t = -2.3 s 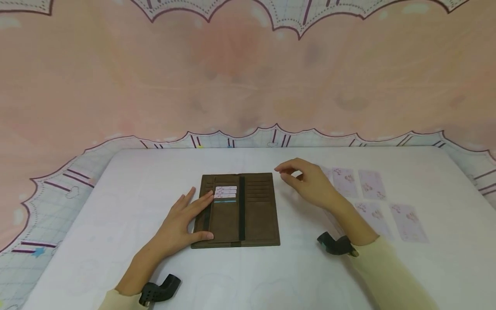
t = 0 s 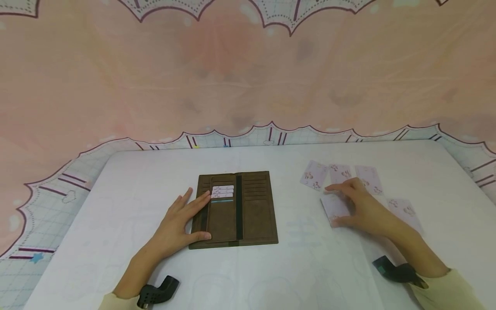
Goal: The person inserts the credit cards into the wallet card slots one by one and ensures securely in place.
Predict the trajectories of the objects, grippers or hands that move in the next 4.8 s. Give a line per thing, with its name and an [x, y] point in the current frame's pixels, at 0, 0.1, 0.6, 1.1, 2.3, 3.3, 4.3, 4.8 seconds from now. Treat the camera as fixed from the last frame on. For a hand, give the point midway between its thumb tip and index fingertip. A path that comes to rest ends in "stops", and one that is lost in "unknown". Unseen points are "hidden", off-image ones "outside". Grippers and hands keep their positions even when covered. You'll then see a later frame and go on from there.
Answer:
pale lilac floral card: [336, 209] [337, 208] [339, 208] [337, 197] [281, 176] [231, 162] [225, 170] [225, 173]
right hand: [322, 207] [323, 205] [326, 198] [329, 182] [278, 160] [237, 155] [230, 159] [227, 162]

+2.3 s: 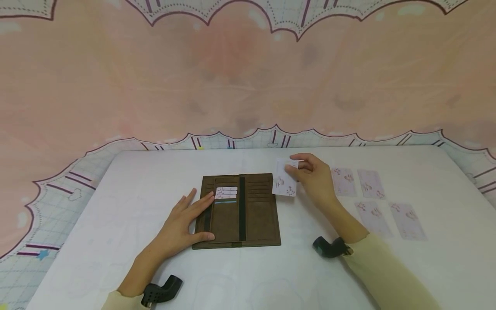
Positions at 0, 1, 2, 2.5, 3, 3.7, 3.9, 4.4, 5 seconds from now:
pale lilac floral card: [285, 178] [236, 163] [230, 171] [229, 175] [227, 178] [226, 178] stops
right hand: [282, 162] [242, 156] [234, 161] [231, 163] [228, 166] [227, 170] [227, 172] [227, 174] [225, 176]

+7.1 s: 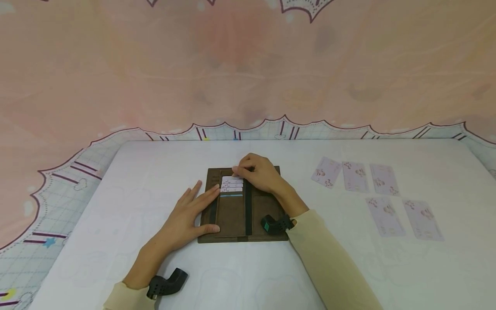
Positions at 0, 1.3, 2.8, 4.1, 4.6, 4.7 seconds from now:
pale lilac floral card: [326, 171] [326, 171] [328, 171] [331, 167] [322, 164] [316, 163]
right hand: [229, 173] [236, 167] [322, 169] [331, 160] [322, 153] [317, 153]

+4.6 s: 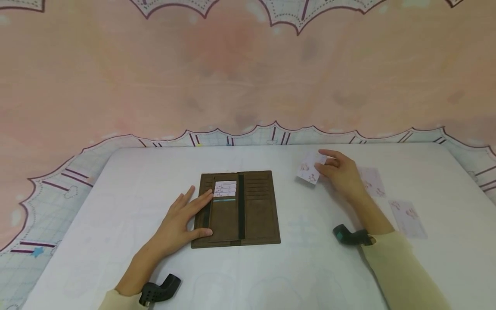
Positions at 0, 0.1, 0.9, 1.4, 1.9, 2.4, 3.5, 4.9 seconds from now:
pale lilac floral card: [312, 168] [306, 167] [277, 169] [264, 178] [261, 180] [259, 183] [259, 187] [258, 195]
right hand: [312, 157] [307, 157] [275, 161] [262, 168] [259, 170] [255, 173] [255, 178] [253, 191]

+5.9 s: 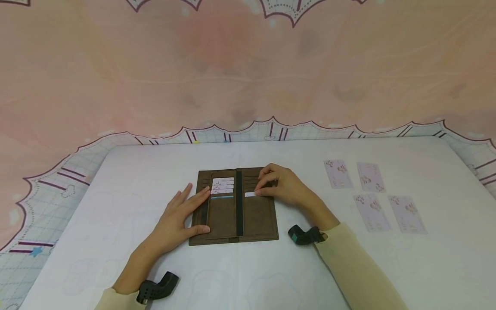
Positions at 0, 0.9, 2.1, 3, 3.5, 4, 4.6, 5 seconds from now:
right hand: [251, 193] [253, 194] [253, 194] [256, 187] [262, 180] [320, 160] [329, 167] [328, 168]

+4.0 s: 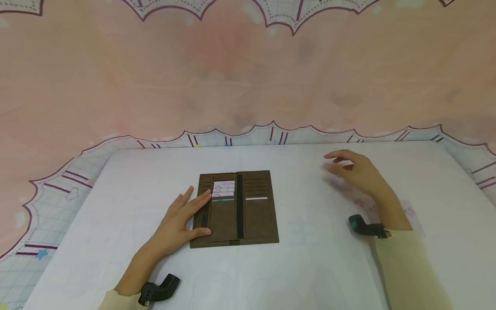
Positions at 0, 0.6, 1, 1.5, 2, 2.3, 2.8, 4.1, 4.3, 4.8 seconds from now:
pale lilac floral card: [338, 178] [338, 178] [336, 176] [340, 174] [339, 175] [339, 172] [327, 166] [268, 168] [265, 172] [257, 177]
right hand: [319, 163] [328, 170] [327, 171] [329, 168] [330, 162] [335, 159] [323, 153] [268, 157] [265, 160] [256, 165]

